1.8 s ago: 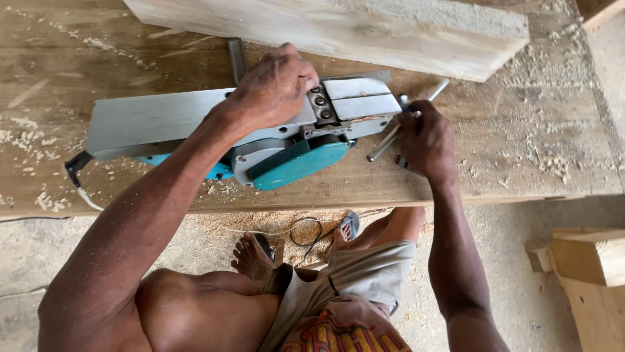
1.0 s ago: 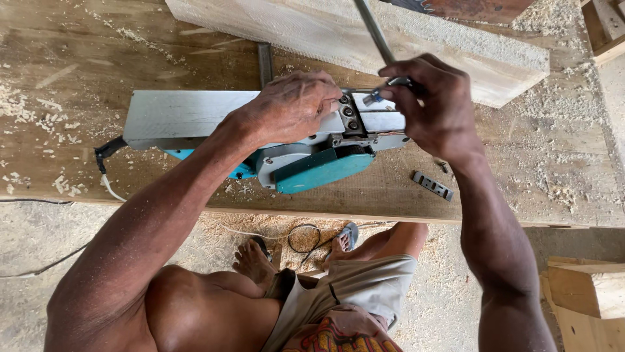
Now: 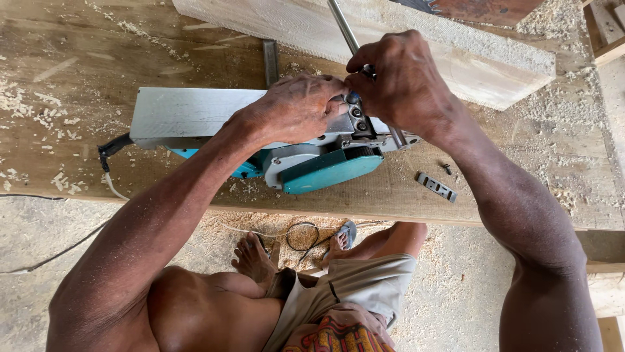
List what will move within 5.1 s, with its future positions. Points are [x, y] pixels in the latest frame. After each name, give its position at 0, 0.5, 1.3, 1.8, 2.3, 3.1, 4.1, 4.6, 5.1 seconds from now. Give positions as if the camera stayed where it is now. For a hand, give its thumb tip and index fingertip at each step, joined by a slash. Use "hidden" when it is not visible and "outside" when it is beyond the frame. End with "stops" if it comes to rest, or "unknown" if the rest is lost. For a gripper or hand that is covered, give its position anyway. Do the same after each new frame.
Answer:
metal T-handle socket wrench: [369, 71] [381, 69] [399, 83] [395, 85] [394, 88] [387, 78] [437, 62] [438, 119] [431, 114]
teal and silver electric planer: [290, 135] [305, 133] [306, 129] [309, 127] [310, 126] [305, 130] [300, 131] [297, 127] [295, 115]
left hand: [340, 107]/[343, 103] [349, 107]/[351, 108] [352, 103]/[360, 98] [357, 105]/[362, 97] [353, 106]/[355, 100] [347, 107]/[356, 101] [349, 107]/[355, 98] [356, 88]/[348, 93] [352, 78]/[355, 79]
right hand: [355, 71]/[355, 68] [373, 73]/[360, 51] [392, 84]/[393, 82] [384, 92]/[393, 90] [390, 100]/[385, 87] [381, 78]/[388, 78] [440, 63]/[434, 64] [439, 115]/[437, 114] [432, 102]/[430, 98]

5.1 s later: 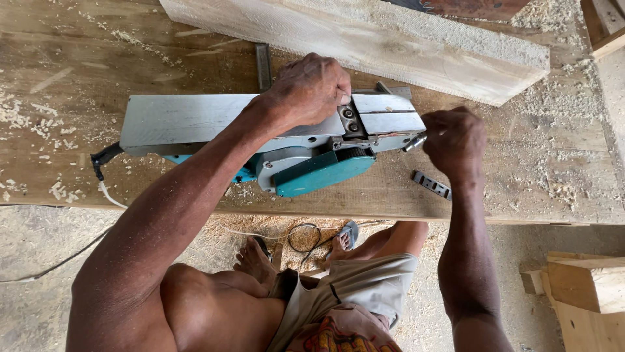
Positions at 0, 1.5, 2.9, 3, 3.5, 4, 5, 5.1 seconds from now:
metal T-handle socket wrench: [430, 132] hidden hidden hidden hidden [424, 48] stops
teal and silver electric planer: [281, 139] [271, 144] [268, 121] [269, 120] [275, 114] [288, 107] [286, 82] [286, 82]
left hand: [341, 98]/[345, 98] [328, 101]/[326, 102] [327, 75]/[318, 83] [327, 75]/[317, 83] [325, 74]/[324, 78] [343, 64]/[342, 63] [336, 38]/[338, 40] [338, 37]/[340, 40]
right hand: [431, 119]/[428, 115] [348, 117]/[340, 112] [336, 97]/[340, 109] [339, 99]/[340, 109] [369, 92]/[369, 84] [376, 95]/[382, 78] [366, 58]/[375, 47] [367, 57]/[376, 46]

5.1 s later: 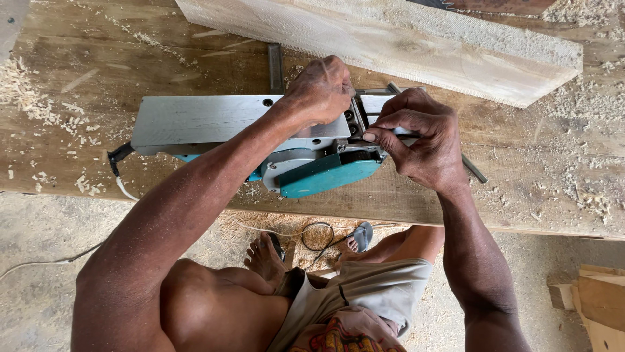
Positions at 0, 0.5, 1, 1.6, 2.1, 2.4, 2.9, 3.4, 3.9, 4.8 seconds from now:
teal and silver electric planer: [287, 140] [287, 134] [285, 133] [284, 131] [284, 129] [286, 131] [283, 123] [284, 122] [281, 129] [275, 129]
left hand: [341, 97]/[344, 99] [346, 90]/[343, 95] [341, 92]/[337, 93] [339, 93]/[341, 90] [342, 90]/[341, 90] [341, 91]/[342, 92] [344, 89]/[342, 88] [351, 89]/[345, 87] [345, 94]/[341, 93] [326, 86]/[331, 89]
right hand: [364, 139]/[374, 129] [367, 133]/[374, 121] [367, 129]/[364, 121] [363, 127]/[362, 117] [363, 125]/[360, 116] [364, 127]/[362, 118] [362, 118]/[359, 108] [371, 102]/[368, 95] [358, 114]/[352, 113] [357, 113]/[364, 118]

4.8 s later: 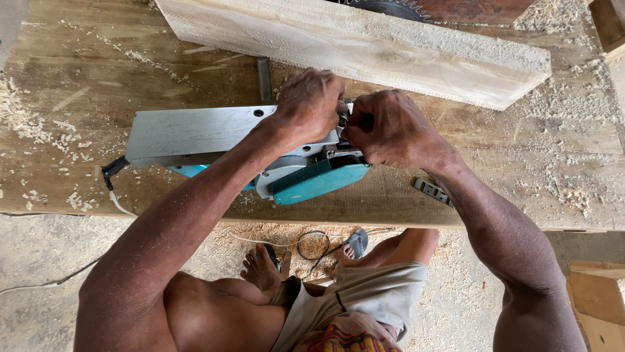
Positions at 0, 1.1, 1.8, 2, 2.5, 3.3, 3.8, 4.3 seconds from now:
teal and silver electric planer: [278, 149] [272, 143] [279, 147] [269, 153] [263, 160] [214, 143] [207, 153] [205, 146]
left hand: [324, 107]/[329, 109] [312, 93]/[321, 91] outside/[445, 324] outside [324, 279]/[352, 263] [247, 141]/[252, 124] [246, 147]/[246, 135] [247, 143]/[246, 129]
right hand: [355, 132]/[362, 136] [351, 104]/[341, 102] [341, 104]/[342, 106] [336, 108]/[336, 111] [326, 116]/[330, 120] [292, 111]/[295, 114] [282, 120]/[288, 122] [280, 116]/[287, 119]

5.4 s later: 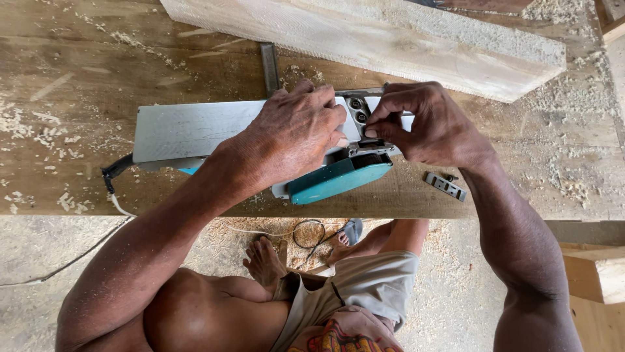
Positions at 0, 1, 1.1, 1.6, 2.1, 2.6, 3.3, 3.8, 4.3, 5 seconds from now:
steel try square: [271, 87] [280, 74] [281, 75] [260, 72] [267, 53] [301, 75] [310, 81] [311, 77] [315, 84] [317, 85]
teal and silver electric planer: [291, 146] [327, 121] [327, 123] [327, 130] [314, 136] stops
left hand: [341, 144]/[334, 128] [320, 55]/[299, 46] [324, 57]/[305, 49] [303, 30]/[284, 27] [284, 6]/outside [311, 32]/outside [339, 38]/[334, 23] [327, 27]/[320, 1] [338, 33]/[334, 12] [338, 84]/[334, 75]
right hand: [374, 132]/[371, 131] [425, 82]/[418, 84] [424, 82]/[417, 85] [411, 91]/[407, 91] [399, 98]/[400, 105] [395, 117]/[395, 116] [400, 110]/[395, 106] [397, 107]/[399, 108] [402, 120]/[399, 119] [404, 118]/[406, 123]

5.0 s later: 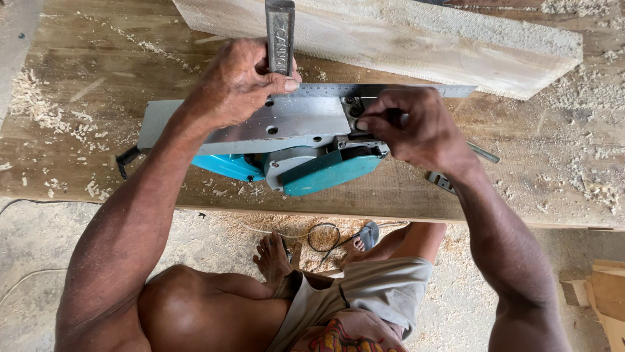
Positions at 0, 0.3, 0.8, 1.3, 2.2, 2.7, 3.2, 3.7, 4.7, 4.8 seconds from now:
steel try square: [311, 91] [316, 89] [327, 83] [314, 78] [321, 77] [321, 78] [323, 76] [326, 75] [321, 71] [322, 70]
teal and silver electric planer: [290, 138] [294, 136] [294, 136] [294, 132] [297, 131] [298, 129] stops
left hand: [295, 87]/[292, 78] [295, 80]/[292, 73] [306, 77]/[302, 68] [298, 72]/[294, 61] [305, 71]/[299, 61] [305, 70]/[301, 61] [309, 69]/[303, 60] [310, 69]/[305, 60] [307, 63]/[301, 56] [308, 63]/[303, 56]
right hand: [367, 121]/[370, 126] [403, 133]/[407, 128] [373, 169]/[388, 143] [363, 161]/[376, 138] [370, 157]/[373, 135] [370, 155]/[371, 136] [372, 151]/[371, 134] [374, 150]/[370, 132] [390, 72]/[386, 64] [391, 71]/[388, 64]

